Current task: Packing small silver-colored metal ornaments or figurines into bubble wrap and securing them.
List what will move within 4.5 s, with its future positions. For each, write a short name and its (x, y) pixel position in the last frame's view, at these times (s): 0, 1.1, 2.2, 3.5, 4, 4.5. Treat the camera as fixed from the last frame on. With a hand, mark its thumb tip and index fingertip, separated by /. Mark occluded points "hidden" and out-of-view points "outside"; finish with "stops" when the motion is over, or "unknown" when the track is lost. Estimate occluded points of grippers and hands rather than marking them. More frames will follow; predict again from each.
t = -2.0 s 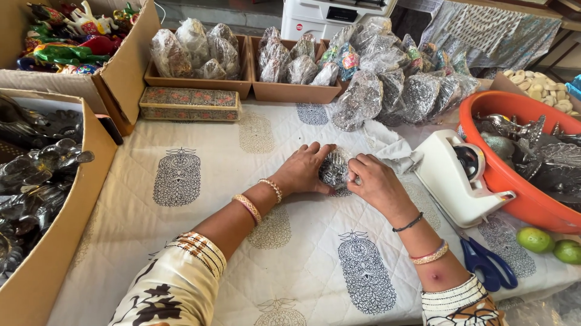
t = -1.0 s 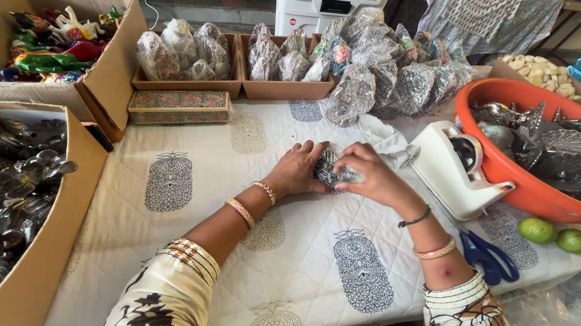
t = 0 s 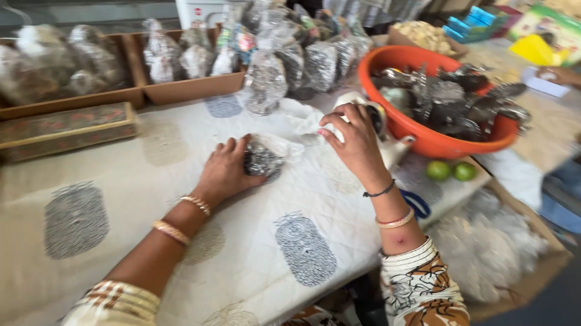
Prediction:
right hand: (322, 134)/(324, 126) (411, 135)/(416, 137) (407, 172)/(412, 171) (274, 188)/(269, 181) (271, 180)/(268, 167) (268, 176)/(265, 163)

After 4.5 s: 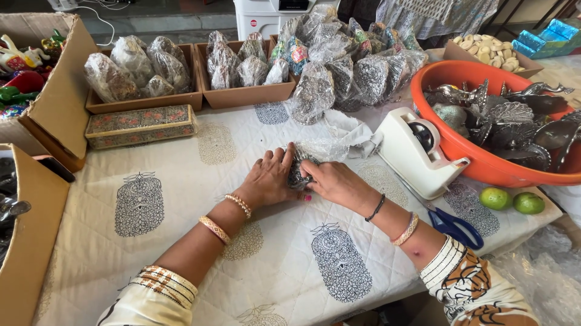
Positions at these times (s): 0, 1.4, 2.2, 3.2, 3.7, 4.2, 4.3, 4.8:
right hand: (309, 185)/(308, 172) (316, 181)/(312, 171) (311, 193)/(303, 177) (357, 160)/(361, 148) (457, 162)/(464, 157) (459, 159)/(467, 158) (461, 157)/(469, 157) (473, 160)/(475, 161)

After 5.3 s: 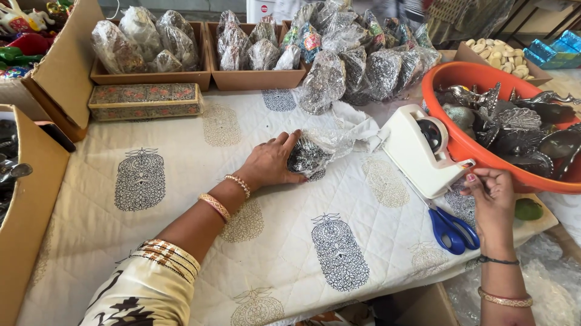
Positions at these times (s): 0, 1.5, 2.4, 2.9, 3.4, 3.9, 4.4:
right hand: (470, 176)/(477, 171) (315, 179)/(321, 175) (310, 177)/(313, 163) (312, 178)/(310, 161) (312, 176)/(306, 159) (312, 176)/(310, 159) (327, 173)/(322, 127)

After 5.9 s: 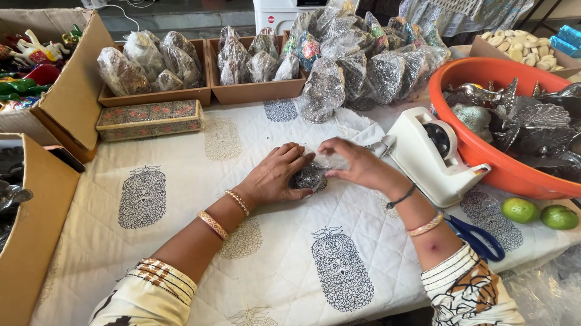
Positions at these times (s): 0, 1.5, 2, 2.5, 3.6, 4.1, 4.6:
left hand: (311, 193)/(310, 151) (311, 197)/(311, 160) (310, 197)/(311, 159) (310, 197)/(308, 162) (311, 196)/(319, 167) (307, 196)/(317, 178) (310, 196)/(312, 162)
right hand: (326, 177)/(321, 150) (345, 153)/(345, 142) (332, 183)/(334, 171) (329, 180)/(327, 176) (331, 183)/(333, 174) (327, 177)/(328, 172) (318, 171)/(323, 160)

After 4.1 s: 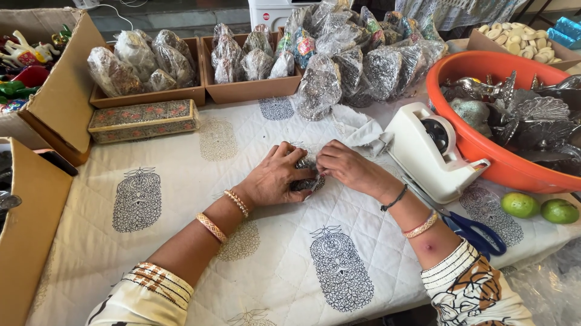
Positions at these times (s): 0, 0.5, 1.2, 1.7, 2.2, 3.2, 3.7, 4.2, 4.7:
left hand: (305, 196)/(314, 177) (308, 195)/(309, 161) (309, 197)/(310, 161) (309, 196)/(311, 165) (309, 197)/(310, 165) (308, 196)/(314, 172) stops
right hand: (324, 176)/(325, 170) (315, 170)/(320, 159) (317, 170)/(320, 158) (316, 171)/(316, 161) (319, 175)/(313, 160) (330, 154)/(327, 150) (331, 167)/(324, 156) (328, 175)/(326, 160) (330, 171)/(332, 162)

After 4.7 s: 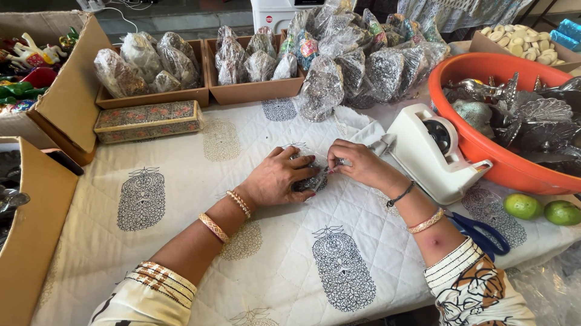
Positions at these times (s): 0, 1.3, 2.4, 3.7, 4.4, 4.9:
left hand: (311, 196)/(317, 171) (313, 197)/(316, 173) (316, 196)/(317, 146) (315, 197)/(314, 165) (314, 197)/(313, 167) (314, 197)/(311, 170)
right hand: (332, 172)/(334, 163) (325, 175)/(329, 165) (321, 173)/(320, 157) (324, 175)/(326, 157) stops

